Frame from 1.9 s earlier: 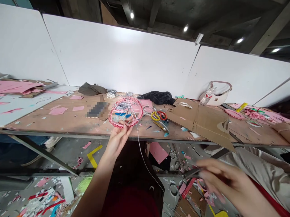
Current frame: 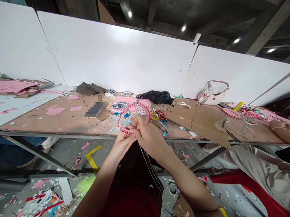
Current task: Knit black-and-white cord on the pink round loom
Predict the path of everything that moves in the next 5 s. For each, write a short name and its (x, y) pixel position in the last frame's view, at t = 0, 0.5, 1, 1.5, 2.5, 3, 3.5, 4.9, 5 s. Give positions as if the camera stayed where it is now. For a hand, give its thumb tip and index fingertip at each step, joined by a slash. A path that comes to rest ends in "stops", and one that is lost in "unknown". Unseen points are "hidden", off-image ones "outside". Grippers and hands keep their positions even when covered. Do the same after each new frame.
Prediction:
pink round loom: (133, 118) (134, 118) (134, 120) (135, 123) (135, 126) (136, 129) (138, 128) (138, 129) (138, 131)
black-and-white cord: (145, 156) (145, 148) (145, 143) (146, 142) (147, 141) (146, 142) (149, 144) (143, 129) (142, 129)
left hand: (137, 134)/(135, 132) (135, 133)/(132, 134) (134, 135)/(133, 137) (136, 140)/(134, 141) (138, 145)/(136, 146) (137, 149)/(137, 147) unknown
right hand: (135, 130)/(134, 127) (167, 149)/(152, 151) (165, 125)/(160, 130) (153, 109)/(149, 110) (154, 110)/(149, 109) (153, 112)/(149, 112) (157, 115)/(154, 115) (142, 130)/(136, 131) (143, 130)/(137, 130)

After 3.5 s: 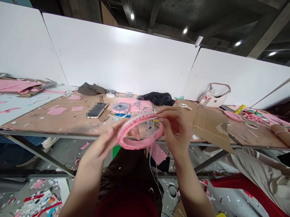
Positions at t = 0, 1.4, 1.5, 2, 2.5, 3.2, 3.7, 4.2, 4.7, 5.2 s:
pink round loom: (141, 131) (140, 132) (140, 134) (140, 137) (141, 137) (140, 137) (140, 135) (140, 133) (142, 134) (142, 140)
black-and-white cord: (152, 148) (145, 132) (144, 131) (147, 132) (144, 130) (148, 153) (148, 155) (150, 152) (152, 150) (150, 155)
right hand: (160, 118)/(157, 118) (144, 132)/(139, 133) (145, 133)/(139, 132) (146, 134)/(140, 133) (149, 127)/(146, 128) (148, 127)/(144, 127) (149, 128)/(143, 126) (152, 129)/(146, 124) (148, 132)/(151, 123) (146, 141)/(144, 134)

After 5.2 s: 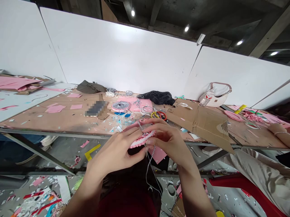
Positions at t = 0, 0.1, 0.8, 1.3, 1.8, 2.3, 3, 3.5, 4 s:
pink round loom: (142, 140) (142, 140) (140, 145) (136, 147) (125, 154) (122, 156) (125, 162) (117, 166) (124, 167)
black-and-white cord: (150, 156) (150, 155) (149, 151) (144, 159) (147, 164) (150, 170) (140, 163) (179, 159) (147, 181)
left hand: (146, 146)/(149, 140) (147, 147)/(148, 142) (146, 147)/(142, 148) (138, 148)/(133, 148) (118, 155)/(115, 150) (114, 158)/(113, 152) (119, 170)/(120, 158) (100, 173)/(110, 157) (110, 173)/(117, 159)
right hand: (146, 141)/(144, 133) (147, 139)/(145, 135) (152, 125)/(154, 129) (152, 139)/(146, 145) unknown

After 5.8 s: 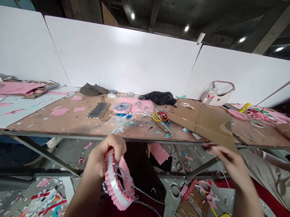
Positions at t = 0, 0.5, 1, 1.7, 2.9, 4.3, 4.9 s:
pink round loom: hidden hidden (133, 161) (140, 169) (140, 132) (146, 137) (146, 137)
black-and-white cord: hidden (132, 172) (162, 148) (166, 144) (148, 148) (168, 137) (145, 150)
right hand: (212, 151)/(210, 155) (131, 170)/(136, 181) (193, 135)/(191, 141) (191, 119)/(189, 123) (146, 140)/(145, 146) (181, 102)/(180, 108) (163, 122)/(162, 129)

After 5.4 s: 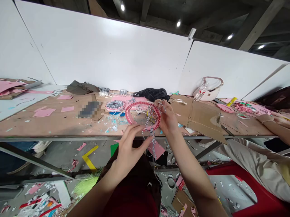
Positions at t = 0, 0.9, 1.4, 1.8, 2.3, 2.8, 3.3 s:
pink round loom: (143, 116) (162, 102) (170, 100) (150, 121) (135, 136) (139, 152) (143, 151)
black-and-white cord: (153, 139) (146, 128) (150, 121) (152, 141) (146, 141) (188, 145) (146, 159)
left hand: (148, 136)/(146, 127) (110, 135)/(104, 139) unknown
right hand: (163, 101)/(160, 109) (181, 89)/(179, 94) (191, 90)/(192, 95) (166, 102)/(166, 113) (183, 113)/(184, 117) (268, 134)/(283, 138) (149, 148)/(144, 149)

